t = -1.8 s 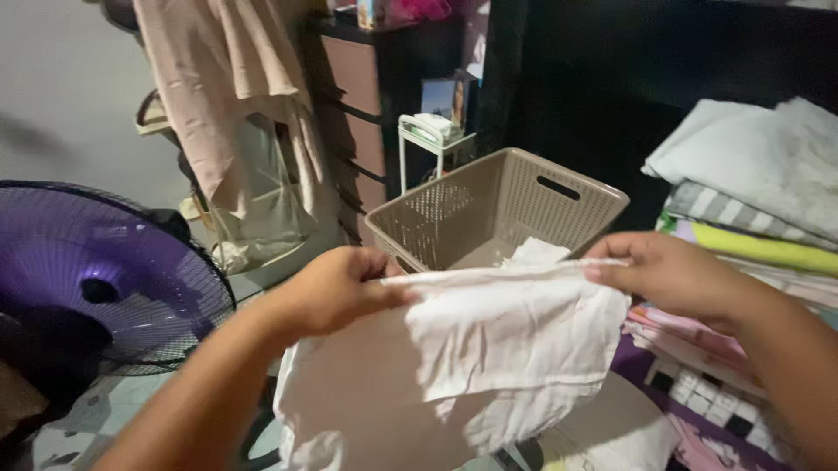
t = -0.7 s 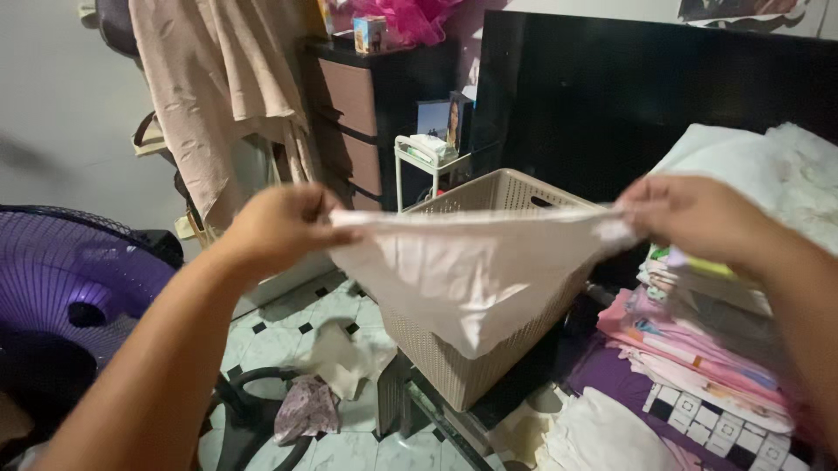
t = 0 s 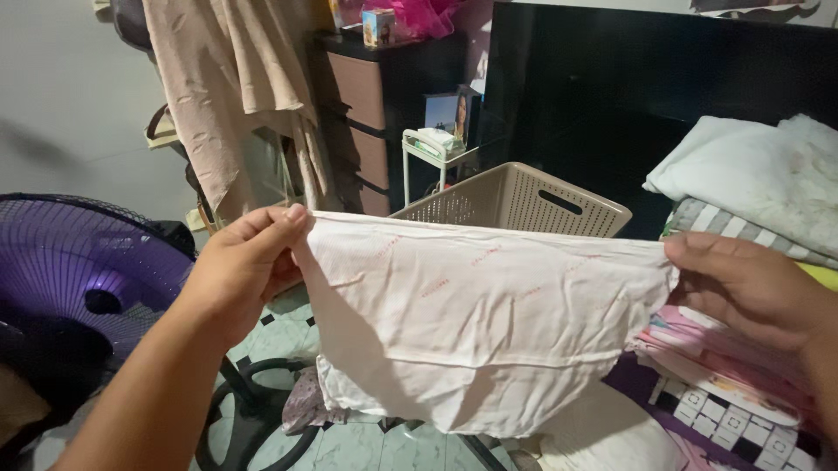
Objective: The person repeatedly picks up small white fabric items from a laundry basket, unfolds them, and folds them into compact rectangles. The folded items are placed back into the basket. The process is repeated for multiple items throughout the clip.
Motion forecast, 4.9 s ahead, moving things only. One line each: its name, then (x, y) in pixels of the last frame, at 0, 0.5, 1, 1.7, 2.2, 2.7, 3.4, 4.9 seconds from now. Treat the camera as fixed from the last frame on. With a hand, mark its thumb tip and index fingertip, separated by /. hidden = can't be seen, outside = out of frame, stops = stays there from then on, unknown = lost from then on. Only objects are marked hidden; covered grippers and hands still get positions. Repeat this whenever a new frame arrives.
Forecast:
white cloth with small red print: (478, 321) (464, 288) (473, 363) (449, 314) (425, 282) (438, 282) (457, 287) (429, 324)
left hand: (296, 207)/(309, 224) (288, 208)/(302, 224) (389, 309)/(401, 329) (299, 268)/(305, 273) (242, 234)/(231, 234) (256, 238)/(271, 226) (288, 266)/(293, 267) (442, 245)/(435, 250)
right hand: (672, 232)/(647, 261) (666, 229)/(643, 246) (578, 296)/(559, 313) (585, 265)/(566, 280) (589, 234)/(575, 243) (596, 221)/(573, 225) (644, 217)/(631, 219) (455, 331)/(439, 283)

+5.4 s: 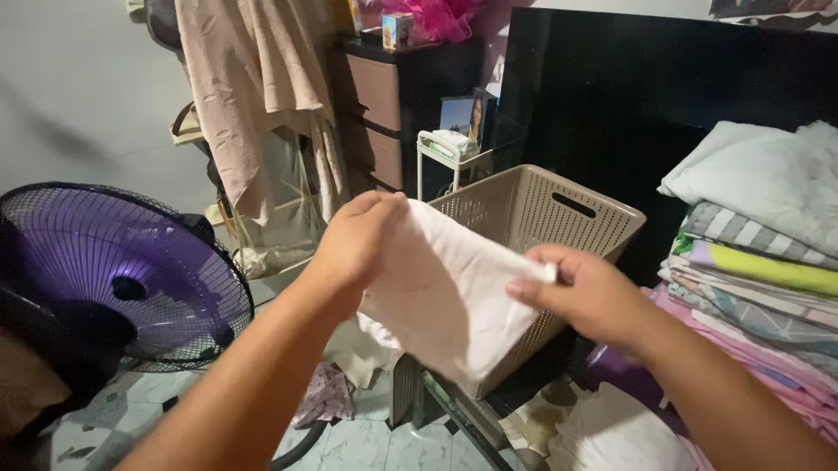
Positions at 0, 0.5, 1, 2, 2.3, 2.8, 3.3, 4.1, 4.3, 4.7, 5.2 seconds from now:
white cloth with small red print: (452, 290) (487, 294) (506, 337) (482, 304) (493, 301) (492, 307) (482, 312) (485, 307) (472, 298) (460, 316) (521, 314)
left hand: (402, 198)/(413, 212) (430, 253)/(432, 259) (513, 295)/(469, 251) (423, 225)/(420, 243) (427, 223)/(427, 238) (435, 274)/(460, 292) (445, 255)/(453, 270) (416, 276)/(426, 286) (391, 248)/(403, 263) (389, 251)/(401, 262) (258, 363)/(266, 354)
right hand: (512, 287)/(511, 287) (548, 231)/(525, 235) (499, 287)/(503, 283) (546, 228)/(526, 241) (557, 219)/(540, 223) (539, 239)/(520, 243) (538, 268)/(532, 264) (545, 262)/(536, 265) (539, 252)/(522, 258) (515, 271)/(484, 276) (527, 267)/(518, 281)

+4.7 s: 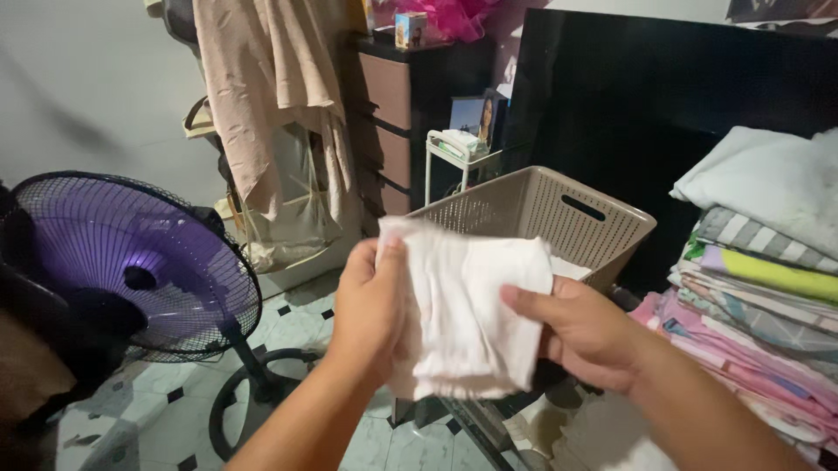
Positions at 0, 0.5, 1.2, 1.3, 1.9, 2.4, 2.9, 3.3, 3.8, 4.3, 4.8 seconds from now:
white cloth with small red print: (465, 311) (526, 312) (519, 315) (523, 316) (520, 318) (520, 311) (585, 246) (540, 241) (567, 308) (558, 286) (558, 286)
left hand: (398, 245)/(408, 256) (263, 353)/(271, 345) unknown
right hand: (522, 268)/(490, 273) (533, 265)/(524, 280) (536, 268)/(525, 285) (536, 267)/(526, 285) (531, 271)/(519, 284) (544, 264)/(527, 276) (603, 213)/(596, 227) (554, 223)/(551, 233) (569, 279)/(573, 279) (629, 334)/(623, 336) outside

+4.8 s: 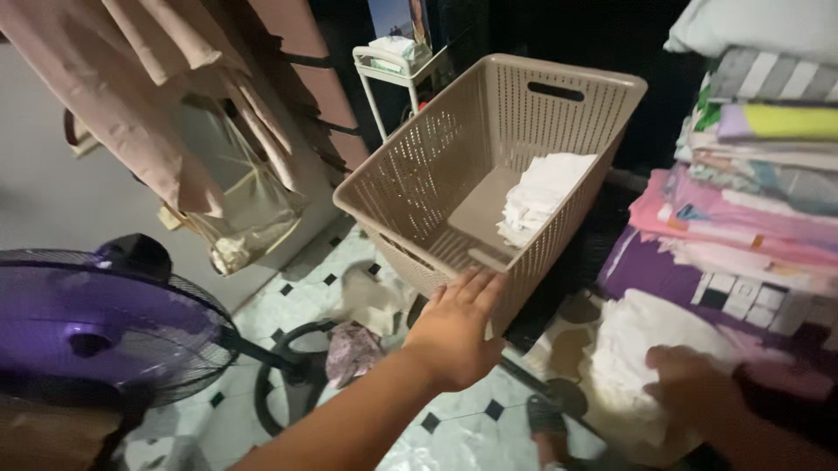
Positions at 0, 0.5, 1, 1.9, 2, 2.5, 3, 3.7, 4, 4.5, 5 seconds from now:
plain white cloth: (648, 347) (647, 341) (640, 352) (553, 253) (528, 248) (518, 266) (501, 214) (464, 248) (485, 227) (476, 269) (456, 228)
left hand: (501, 345)/(499, 273) (501, 361)/(499, 278) (510, 356)/(504, 278) (494, 154)/(491, 158) (460, 149)/(457, 154) (338, 197)/(326, 196) (276, 166)/(285, 179) (216, 161)/(228, 168) (236, 166)/(238, 163) (156, 162)/(126, 143) (153, 199)/(102, 162)
right hand: (654, 389)/(654, 367) (649, 381)/(654, 363) (662, 325)/(668, 331) (639, 168)/(619, 164) (652, 157)/(634, 161) (686, 133)/(684, 135) (747, 20)/(703, 64) (747, 22)/(701, 46) (770, 1)/(713, 26) (766, 5)/(722, 44) (714, 37)/(690, 61)

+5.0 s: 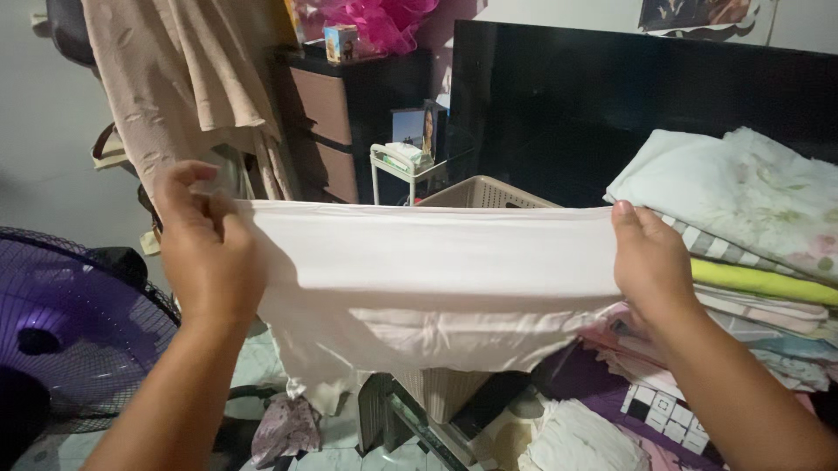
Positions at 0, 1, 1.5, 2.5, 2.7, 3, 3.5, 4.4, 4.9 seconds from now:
plain white cloth: (432, 285) (440, 280) (435, 306) (426, 340) (430, 335) (421, 300) (419, 311) (447, 356) (427, 317)
left hand: (223, 206)/(204, 173) (243, 205)/(204, 187) (280, 223)/(261, 206) (459, 212)/(401, 154) (456, 213)/(407, 145) (424, 180)/(395, 123) (338, 206)/(316, 170) (464, 244)/(444, 255) (431, 217)/(416, 213)
right hand: (618, 204)/(608, 216) (622, 212)/(601, 219) (602, 214)/(586, 225) (483, 207)/(460, 219) (486, 212)/(460, 215) (480, 263)/(466, 239) (509, 256)/(514, 258) (468, 258)/(460, 214) (456, 261)/(442, 265)

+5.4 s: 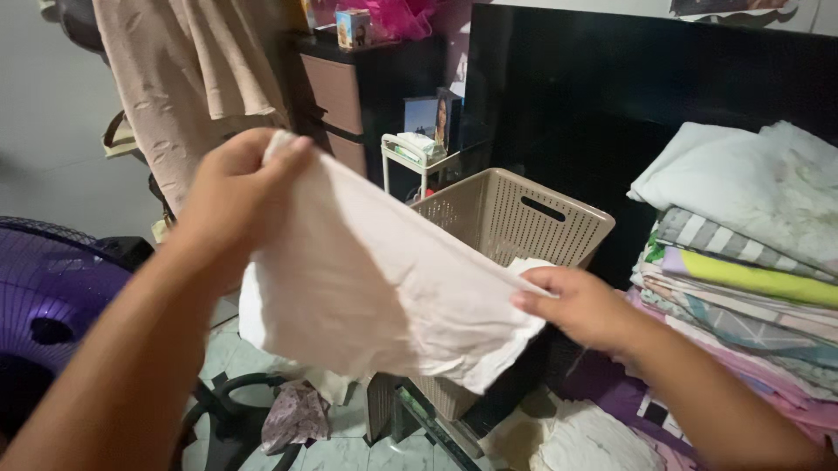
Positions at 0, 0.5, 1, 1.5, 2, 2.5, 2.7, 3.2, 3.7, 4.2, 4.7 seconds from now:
plain white cloth: (380, 281) (429, 276) (448, 266) (457, 361) (440, 335) (434, 351) (440, 347) (454, 353) (482, 330) (483, 340) (479, 322)
left hand: (301, 147)/(309, 158) (277, 203)/(289, 214) (269, 211)/(268, 225) (341, 301)/(384, 316) (394, 265)/(424, 290) (441, 271)/(453, 283) (439, 248)/(425, 270) (440, 243)/(434, 269) (416, 308)/(406, 312) (402, 311)/(433, 326) (394, 277)/(428, 299)
right hand: (513, 296)/(511, 297) (580, 234)/(554, 240) (611, 214)/(598, 213) (560, 255)/(538, 260) (483, 265)/(474, 271) (464, 283)/(450, 245) (448, 290)/(446, 293) (467, 304)/(455, 308) (510, 253)/(494, 270) (502, 254)/(490, 274) (527, 263)/(510, 278)

